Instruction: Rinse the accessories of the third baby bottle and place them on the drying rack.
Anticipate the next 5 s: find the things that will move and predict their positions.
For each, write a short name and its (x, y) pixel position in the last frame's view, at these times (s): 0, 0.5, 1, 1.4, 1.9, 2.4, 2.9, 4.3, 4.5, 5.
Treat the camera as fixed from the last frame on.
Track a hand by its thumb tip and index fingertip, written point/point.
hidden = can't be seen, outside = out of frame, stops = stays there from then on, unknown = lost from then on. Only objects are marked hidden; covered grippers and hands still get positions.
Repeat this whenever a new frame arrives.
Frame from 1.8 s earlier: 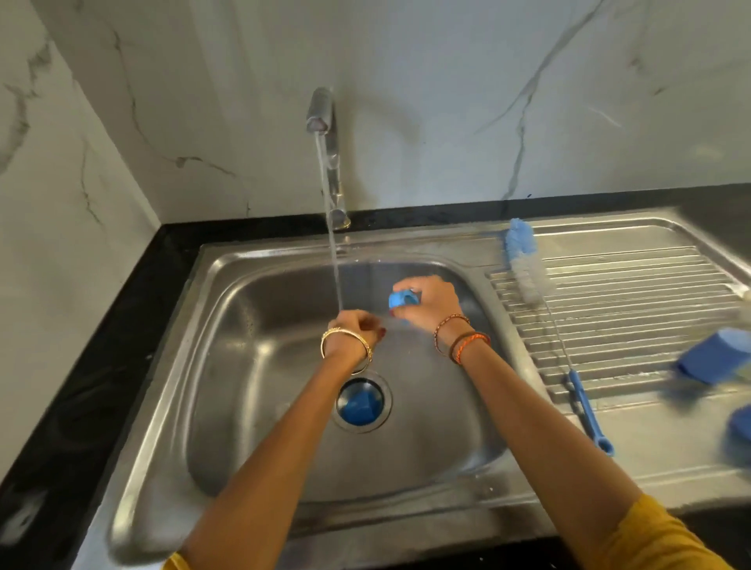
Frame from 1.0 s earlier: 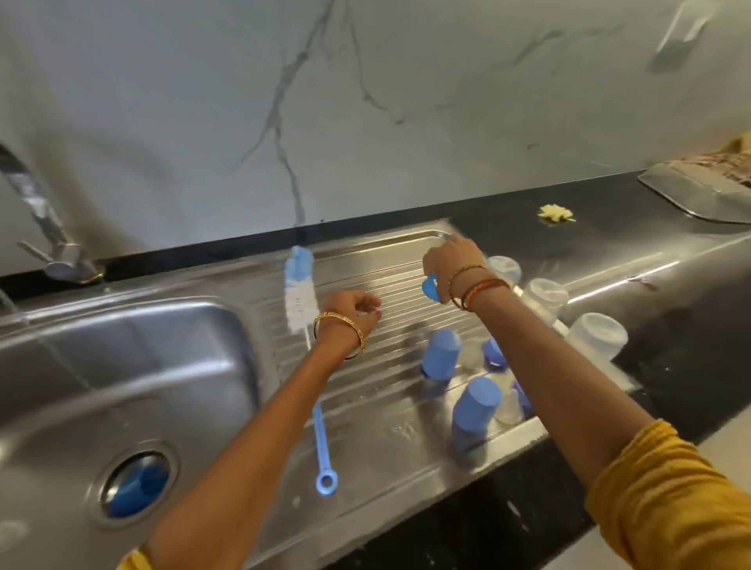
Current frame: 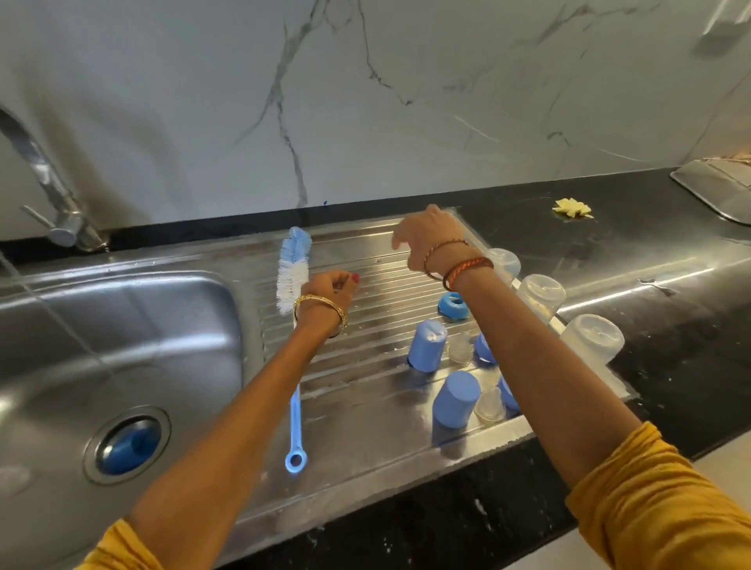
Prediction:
clear silicone bottle nipple: (12, 479) (12, 479) (33, 431) (50, 392) (71, 344) (76, 337) (70, 331) (55, 316) (47, 310) (60, 323)
left hand: (353, 272)/(347, 276) (120, 354)/(125, 348) (35, 456)/(42, 434) (23, 463)/(30, 459) (69, 350)/(77, 342) (80, 349)/(79, 338) (71, 329)/(72, 322) (76, 325)/(64, 308) (65, 320)/(54, 304) (87, 331)/(84, 330)
right hand: (403, 250)/(396, 236) (141, 349)/(144, 348) (106, 438)/(116, 420) (71, 464)/(67, 444) (84, 347)/(82, 341) (87, 341)/(84, 337) (72, 320)/(74, 332) (81, 324)/(62, 319) (66, 303)/(57, 310) (70, 317)/(87, 315)

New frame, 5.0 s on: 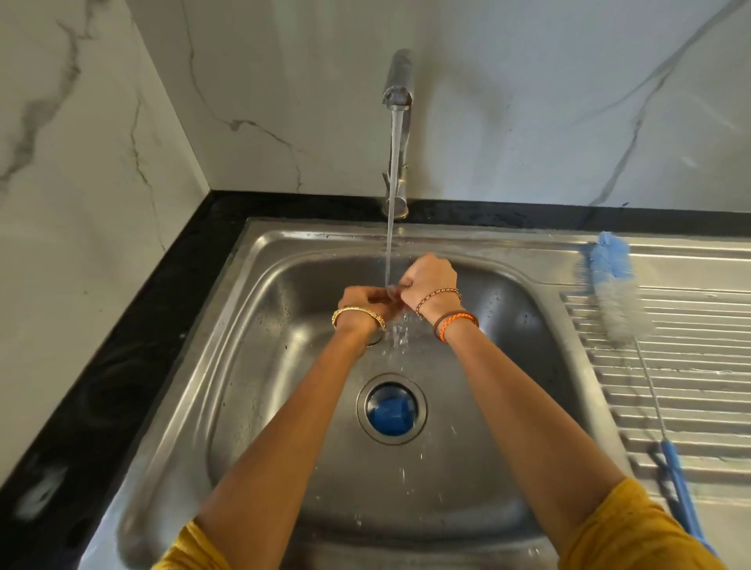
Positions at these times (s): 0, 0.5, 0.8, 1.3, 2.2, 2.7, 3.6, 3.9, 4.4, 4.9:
clear silicone bottle nipple: (394, 291) (454, 314) (500, 331) outside outside hidden hidden hidden hidden hidden
translucent blue bottle cap: (391, 414) (391, 414) (391, 414) (391, 414) (391, 414) (391, 414) (381, 399) (387, 330) (390, 306) (373, 284)
left hand: (405, 303)/(398, 299) (400, 360)/(407, 352) (456, 338)/(462, 328) (731, 347)/(736, 337) outside (584, 329)/(590, 328) (360, 382)/(363, 378) (368, 334)/(375, 339) (387, 288)/(395, 290) (357, 280)/(373, 285)
right hand: (394, 285)/(402, 285) (436, 338)/(424, 323) (489, 322)/(491, 316) outside outside (640, 316)/(604, 310) (383, 387)/(389, 394) (396, 335)/(392, 335) (403, 299)/(394, 312) (373, 295)/(372, 298)

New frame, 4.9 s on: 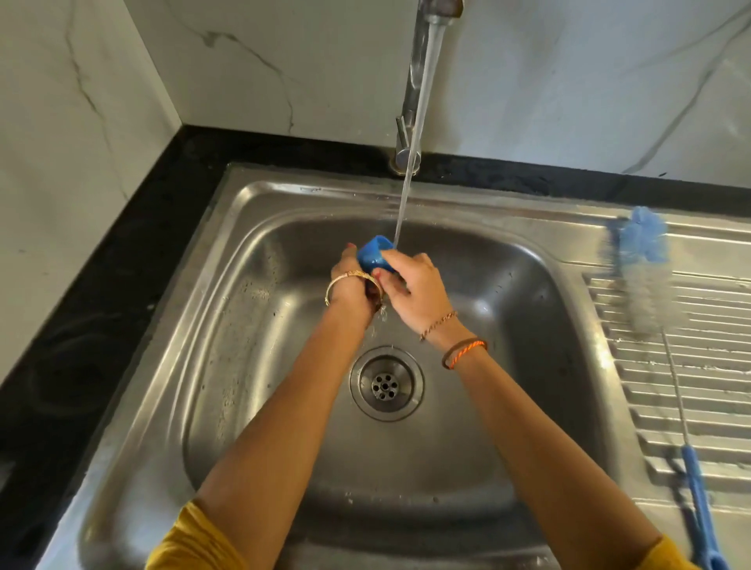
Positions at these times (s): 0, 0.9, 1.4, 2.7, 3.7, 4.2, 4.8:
translucent blue bottle cap: (377, 254) (383, 258) (384, 253) (423, 285) outside outside outside
left hand: (357, 247)/(374, 253) (360, 238)/(363, 254) (390, 245)/(389, 234) (401, 288)/(399, 293) (654, 335)/(674, 318) outside (701, 355)/(708, 337)
right hand: (376, 267)/(374, 269) (387, 233)/(377, 243) (401, 242)/(389, 239) (393, 264)/(416, 266) outside outside outside

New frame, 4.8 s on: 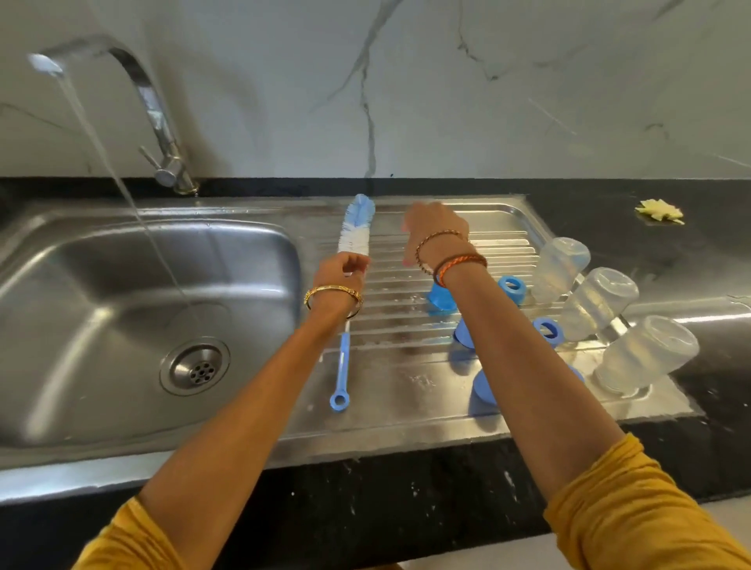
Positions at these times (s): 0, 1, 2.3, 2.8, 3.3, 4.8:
blue and white bottle brush: (350, 286) (350, 286) (356, 289) (239, 275) (190, 262) (270, 231)
left hand: (356, 271)/(365, 261) (168, 285)/(161, 274) (274, 307)/(280, 300) (195, 294)/(196, 281) (157, 241)/(161, 237) (159, 217)/(167, 218)
right hand: (408, 245)/(409, 222) (192, 271)/(186, 269) (347, 339)/(361, 333) (263, 317)/(264, 318) (213, 291)/(222, 301) (319, 240)/(316, 240)

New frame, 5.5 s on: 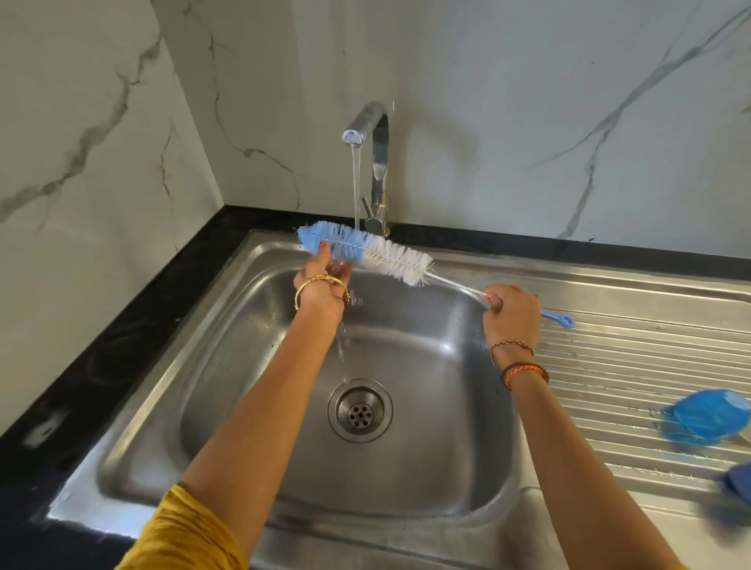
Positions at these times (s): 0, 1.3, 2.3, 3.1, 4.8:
blue and white bottle brush: (437, 277) (282, 255) (383, 274) (461, 276) (440, 354)
left hand: (334, 246)/(337, 251) (275, 249)/(266, 255) (366, 269)/(361, 267) (352, 241)/(352, 244) (293, 377)/(298, 376)
right hand: (501, 304)/(486, 296) (338, 254)/(328, 258) (451, 287)/(464, 300) (528, 299)/(525, 291) (475, 332)/(490, 351)

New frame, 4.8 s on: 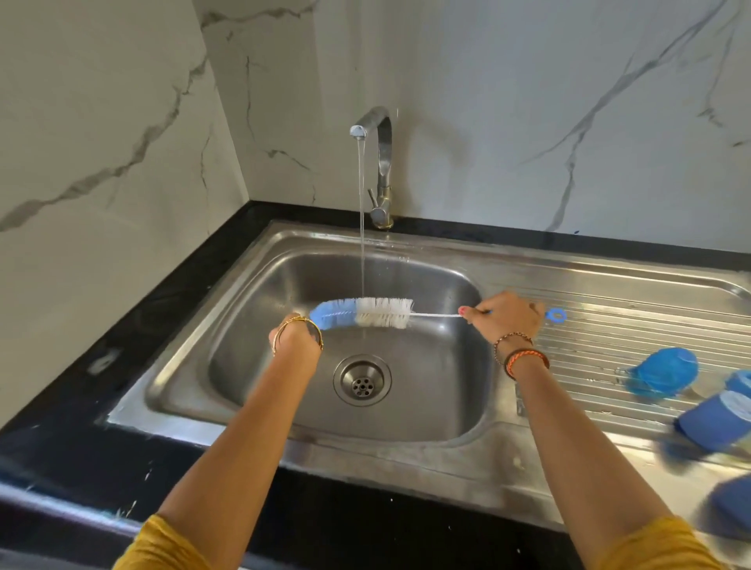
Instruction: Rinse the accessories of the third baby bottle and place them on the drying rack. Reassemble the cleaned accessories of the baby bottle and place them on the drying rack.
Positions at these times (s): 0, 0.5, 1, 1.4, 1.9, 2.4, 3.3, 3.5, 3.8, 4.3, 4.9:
blue and white bottle brush: (429, 315) (536, 230) (493, 231) (489, 239) (485, 237) (488, 226) stops
right hand: (462, 301)/(475, 319) (573, 247)/(565, 267) (523, 225)/(529, 250) (509, 222)/(510, 229) (490, 245)/(495, 240) (490, 240)/(497, 237) (373, 199)/(387, 217) (373, 197)/(389, 216) (376, 206)/(389, 224) (418, 314)/(410, 305) (507, 372)/(501, 339)

